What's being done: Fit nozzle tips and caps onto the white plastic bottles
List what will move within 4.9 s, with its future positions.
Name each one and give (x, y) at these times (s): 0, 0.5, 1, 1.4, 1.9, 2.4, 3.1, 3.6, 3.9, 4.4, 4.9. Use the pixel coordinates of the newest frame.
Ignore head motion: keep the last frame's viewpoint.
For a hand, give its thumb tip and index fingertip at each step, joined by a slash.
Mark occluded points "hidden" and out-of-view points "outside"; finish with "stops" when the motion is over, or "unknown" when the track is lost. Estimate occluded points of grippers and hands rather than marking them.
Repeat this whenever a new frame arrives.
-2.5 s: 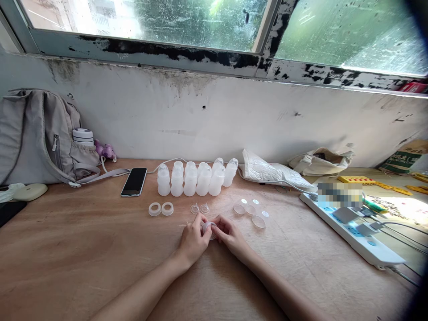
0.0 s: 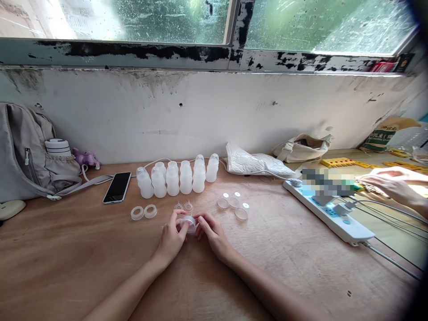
white screw collar with clear nozzle tip: (188, 224) (187, 226) (195, 226) (202, 226) (207, 232) (206, 232) (207, 225) (208, 211) (207, 210) (201, 214) (199, 219)
white plastic bottle: (185, 166) (185, 166) (185, 166) (185, 166) hidden hidden (186, 206) (189, 228) (190, 229) (180, 225) (180, 227)
left hand: (189, 221)/(188, 216) (190, 224)/(190, 221) (191, 223)/(194, 217) (182, 166)/(185, 164) (194, 163)/(187, 162) (193, 168)/(189, 161) (191, 201)/(193, 189) (196, 230)/(187, 211) (196, 238)/(189, 219) (184, 230)/(181, 219) (184, 230)/(183, 219)
right hand: (198, 218)/(193, 219) (196, 218)/(195, 216) (203, 213)/(205, 220) (207, 209)/(213, 222) (205, 217)/(213, 228) (203, 221)/(211, 228) (208, 214)/(214, 224) (215, 206)/(218, 216) (215, 205)/(215, 213) (212, 209)/(209, 210) (209, 212)/(207, 214)

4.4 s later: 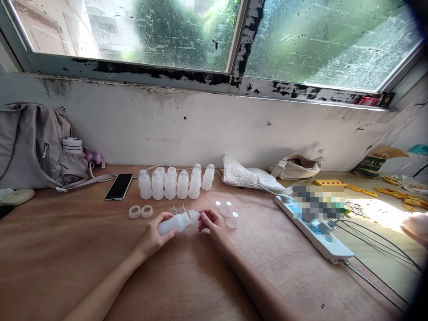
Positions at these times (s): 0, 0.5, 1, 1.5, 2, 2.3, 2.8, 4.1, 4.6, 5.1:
white screw collar with clear nozzle tip: (193, 217) (191, 221) (191, 225) (192, 227) (193, 223) (203, 228) (192, 218) (190, 226) (191, 228) (191, 230)
white plastic bottle: (173, 225) (173, 226) (174, 229) (175, 231) (180, 232) (190, 250) (180, 228) (172, 230) stops
clear dome cap: (231, 222) (231, 222) (231, 222) (231, 222) (231, 222) (231, 222) (231, 222) (202, 224) (203, 226) (202, 229)
left hand: (176, 229)/(175, 219) (176, 229)/(176, 219) (178, 233)/(179, 222) (179, 234)/(180, 223) (186, 242)/(185, 224) (195, 255)/(198, 251) (185, 238)/(183, 220) (177, 236)/(175, 222) (178, 238)/(174, 223) (178, 241)/(174, 226)
right hand: (203, 213)/(201, 213) (200, 215)/(199, 217) (199, 215)/(206, 228) (199, 216)/(205, 229) (193, 225)/(190, 219) (194, 225)/(192, 218) (197, 214)/(196, 211) (204, 227)/(206, 223) (203, 231)/(205, 223) (202, 233)/(205, 226)

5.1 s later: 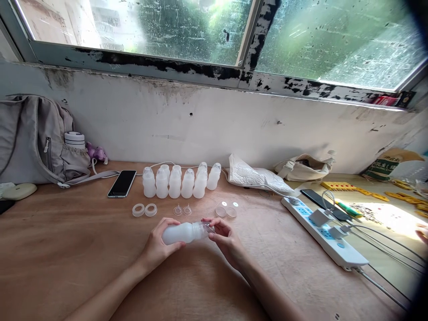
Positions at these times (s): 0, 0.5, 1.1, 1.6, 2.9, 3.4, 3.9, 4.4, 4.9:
white screw collar with clear nozzle tip: (197, 231) (201, 237) (209, 257) (210, 259) (209, 258) (210, 259) (206, 244) (195, 229) (199, 139)
white plastic bottle: (179, 234) (181, 238) (187, 254) (188, 258) (189, 256) (190, 258) (186, 240) (175, 228) (187, 144)
clear dome cap: (208, 230) (210, 238) (220, 260) (221, 263) (220, 259) (221, 261) (216, 245) (204, 230) (209, 137)
left hand: (184, 242)/(180, 226) (185, 249)/(183, 230) (190, 267)/(191, 245) (191, 270)/(192, 248) (191, 269)/(193, 247) (192, 272)/(194, 249) (185, 246)/(182, 228) (175, 232)/(171, 216) (156, 213)/(154, 200)
right hand: (210, 236)/(212, 228) (216, 222)/(210, 224) (211, 224)/(205, 244) (210, 226)/(207, 247) (212, 223)/(206, 245) (211, 225)/(207, 247) (215, 222)/(207, 231) (205, 225)/(199, 221) (205, 138)/(207, 131)

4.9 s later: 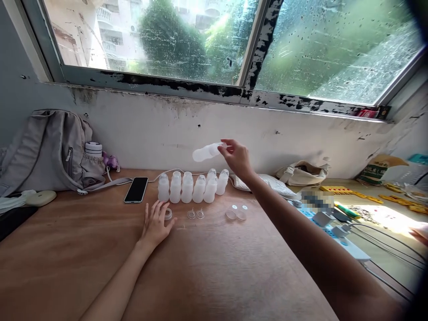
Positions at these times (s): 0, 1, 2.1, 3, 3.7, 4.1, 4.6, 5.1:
white screw collar with clear nozzle tip: (215, 149) hidden (201, 172) stops
white plastic bottle: (203, 153) hidden (200, 177) stops
clear dome cap: (222, 147) hidden (201, 169) stops
white screw collar ring: (167, 214) (167, 214) (180, 217) (189, 225) (193, 224) (195, 227) stops
clear silicone nozzle tip: (200, 214) (200, 214) (201, 216) (192, 226) (192, 224) (194, 227) (192, 232) (192, 231)
left hand: (173, 218)/(170, 205) (172, 218)/(171, 208) (181, 222)/(184, 212) (190, 230)/(189, 217) (192, 231)/(191, 229) (195, 232)/(193, 218) (193, 231)/(191, 231) (193, 227)/(190, 226)
right hand: (219, 148)/(220, 141) (200, 172)/(197, 169) (204, 217)/(200, 210) (199, 230)/(191, 222) (198, 223)/(194, 221) (199, 227)/(196, 223) (197, 229)/(196, 230) (196, 226)/(195, 225)

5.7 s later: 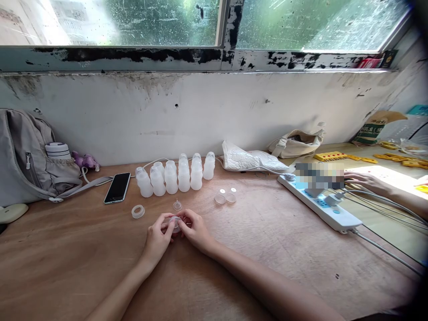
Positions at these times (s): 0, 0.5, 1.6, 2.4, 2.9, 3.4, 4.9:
clear silicone nozzle tip: (175, 226) (176, 227) (176, 228) (176, 225) (175, 227) (172, 216) (172, 222)
left hand: (176, 221)/(175, 218) (178, 224)/(174, 227) (175, 222)/(175, 222) (176, 225)/(174, 220) (174, 224)/(173, 224) (174, 224)/(169, 221) (173, 226)/(173, 220)

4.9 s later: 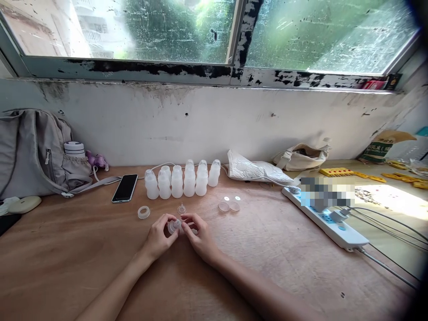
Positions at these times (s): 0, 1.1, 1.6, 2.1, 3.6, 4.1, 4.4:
white screw collar ring: (174, 227) (166, 223) (166, 223) (165, 215) (174, 220) (177, 220) (174, 217)
clear silicone nozzle tip: (177, 225) (166, 222) (166, 221) (165, 214) (168, 219) stops
white plastic bottle: (177, 169) (177, 169) (177, 168) (176, 167) (194, 227) (196, 222) (193, 218)
left hand: (177, 228)/(178, 223) (167, 224)/(167, 220) (167, 223)/(167, 220) (166, 220)/(166, 214) (169, 216)/(174, 216) (170, 217)/(173, 215) (167, 215)/(171, 212)
right hand: (183, 224)/(180, 218) (174, 159)/(173, 158) unknown

